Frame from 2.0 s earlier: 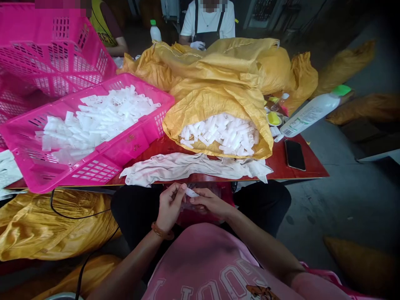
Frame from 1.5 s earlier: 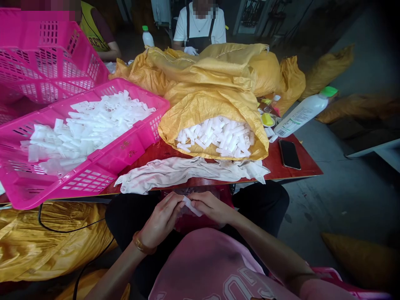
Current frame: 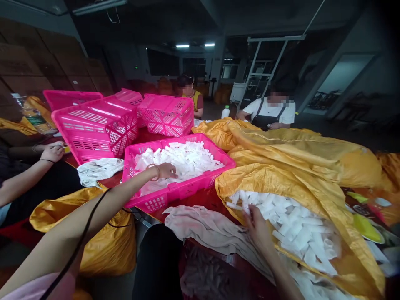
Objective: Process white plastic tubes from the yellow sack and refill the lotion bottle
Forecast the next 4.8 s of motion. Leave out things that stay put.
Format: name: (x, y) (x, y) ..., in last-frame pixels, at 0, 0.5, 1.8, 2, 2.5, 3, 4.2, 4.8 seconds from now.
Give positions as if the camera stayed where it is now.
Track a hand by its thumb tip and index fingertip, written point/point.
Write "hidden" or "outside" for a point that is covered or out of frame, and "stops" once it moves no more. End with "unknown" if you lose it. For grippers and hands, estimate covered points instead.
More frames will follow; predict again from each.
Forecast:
white plastic tube: (246, 207) (261, 262) (248, 279) (252, 282) (244, 285) hidden hidden hidden
translucent white tube cap: hidden (174, 180) (241, 265) (244, 268) (238, 276) hidden hidden hidden
white plastic tube: hidden hidden hidden hidden hidden hidden (263, 286) (256, 281)
translucent white tube cap: hidden hidden hidden hidden hidden hidden (257, 275) (248, 270)
left hand: (175, 175)/(172, 174) (183, 185)/(182, 181) (240, 274)/(245, 260) (241, 271)/(240, 268) (240, 287)/(239, 270) (157, 171)/(157, 168) (257, 283)/(263, 275) (248, 268)/(241, 276)
right hand: (244, 213)/(246, 209) (255, 263)/(249, 257) (241, 286)/(235, 277) (245, 289)/(237, 282) (238, 289)/(235, 285) (236, 216)/(234, 214) (258, 287)/(251, 282) (250, 284)/(241, 272)

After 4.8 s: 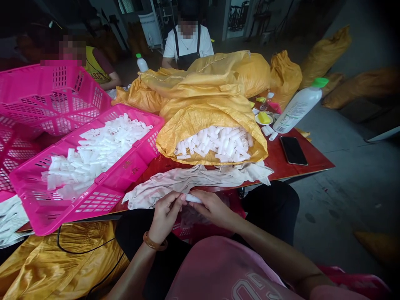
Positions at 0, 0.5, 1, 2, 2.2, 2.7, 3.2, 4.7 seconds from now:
white plastic tube: hidden hidden hidden hidden hidden hidden (219, 151) (194, 192)
translucent white tube cap: hidden hidden hidden hidden hidden hidden (111, 172) (190, 191)
left hand: (185, 197)/(184, 204) (190, 187)/(187, 199) (192, 208)/(195, 207) (165, 201)/(168, 192) (113, 188)/(121, 184) (111, 172)/(111, 169) (112, 182)/(121, 178) (191, 189)/(192, 205)
right hand: (191, 204)/(187, 201) (199, 197)/(192, 191) (197, 206)/(193, 209) (214, 191)/(211, 187) (222, 160)/(223, 159) (225, 159)/(225, 159) (217, 153)/(220, 151) (198, 196)/(191, 186)

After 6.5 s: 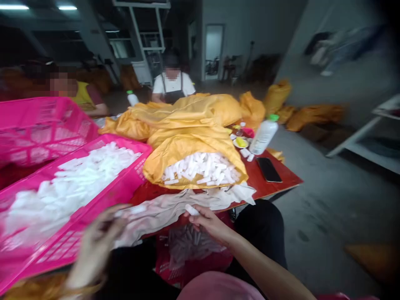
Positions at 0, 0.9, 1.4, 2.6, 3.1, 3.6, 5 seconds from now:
white plastic tube: (193, 211) (186, 229) (182, 229) hidden hidden hidden hidden
white plastic tube: hidden hidden hidden hidden hidden (210, 195) (187, 222)
translucent white tube cap: hidden hidden hidden hidden hidden (59, 193) (182, 221)
right hand: (191, 220)/(188, 215) (185, 233)/(182, 229) (181, 235)/(177, 230) (209, 218)/(206, 210) unknown

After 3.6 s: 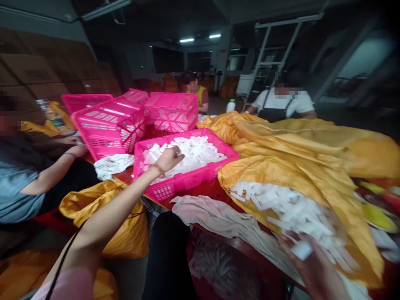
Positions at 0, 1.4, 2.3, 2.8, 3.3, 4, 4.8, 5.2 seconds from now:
white plastic tube: (302, 250) (253, 249) (249, 269) (249, 273) hidden hidden hidden hidden
translucent white tube cap: (178, 154) (248, 244) (243, 257) (245, 268) hidden hidden hidden hidden
white plastic tube: hidden hidden hidden hidden hidden hidden (282, 207) (252, 244)
translucent white tube cap: hidden hidden hidden hidden hidden hidden (187, 166) (232, 221)
left hand: (183, 159)/(181, 159) (252, 243)/(245, 259) (246, 268)/(241, 273) outside/(256, 283) (256, 255)/(261, 246) (179, 161)/(179, 162) (192, 168)/(190, 168) (242, 229)/(237, 222)
right hand: (293, 233)/(284, 236) (250, 256)/(245, 247) (248, 263)/(241, 264) (251, 285)/(249, 282) unknown

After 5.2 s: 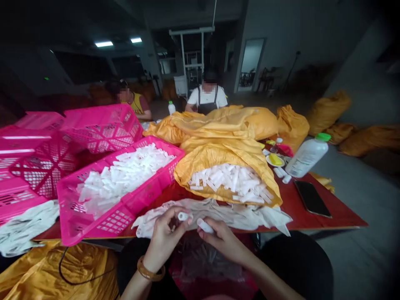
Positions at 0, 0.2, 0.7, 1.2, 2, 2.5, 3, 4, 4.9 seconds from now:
white plastic tube: (205, 226) (202, 232) (204, 235) (205, 238) (210, 232) (209, 243) hidden hidden hidden
translucent white tube cap: (184, 217) (190, 219) (196, 227) (201, 235) (203, 227) (205, 240) hidden hidden hidden
translucent white tube cap: hidden hidden hidden hidden hidden hidden hidden (178, 221) (198, 229)

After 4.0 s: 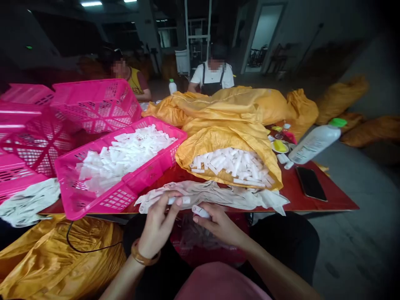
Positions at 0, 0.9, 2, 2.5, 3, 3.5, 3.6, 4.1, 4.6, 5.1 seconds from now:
white plastic tube: (201, 212) (206, 210) (209, 233) hidden hidden hidden hidden hidden hidden hidden
translucent white tube cap: (180, 200) (199, 207) (204, 227) hidden hidden hidden hidden hidden hidden hidden
white plastic tube: hidden hidden hidden hidden hidden (247, 186) (245, 185) (221, 201) (218, 209) (210, 215)
translucent white tube cap: hidden hidden hidden hidden hidden (109, 172) (111, 177) (201, 203) (203, 204) (201, 213)
left hand: (178, 202)/(179, 197) (199, 206)/(196, 221) (203, 232)/(203, 238) (193, 217)/(194, 209) (109, 175)/(111, 176) (118, 174)/(114, 172) (119, 179)/(116, 178) (200, 201)/(202, 200) (200, 206)/(202, 199) (201, 211)/(205, 202)
right hand: (195, 217)/(195, 215) (206, 215)/(202, 210) (205, 227)/(206, 232) (219, 233)/(215, 219) (255, 187)/(254, 187) (252, 189)/(247, 182) (249, 188)/(244, 181) (222, 204)/(219, 198) (215, 214)/(212, 212) (210, 219)/(205, 214)

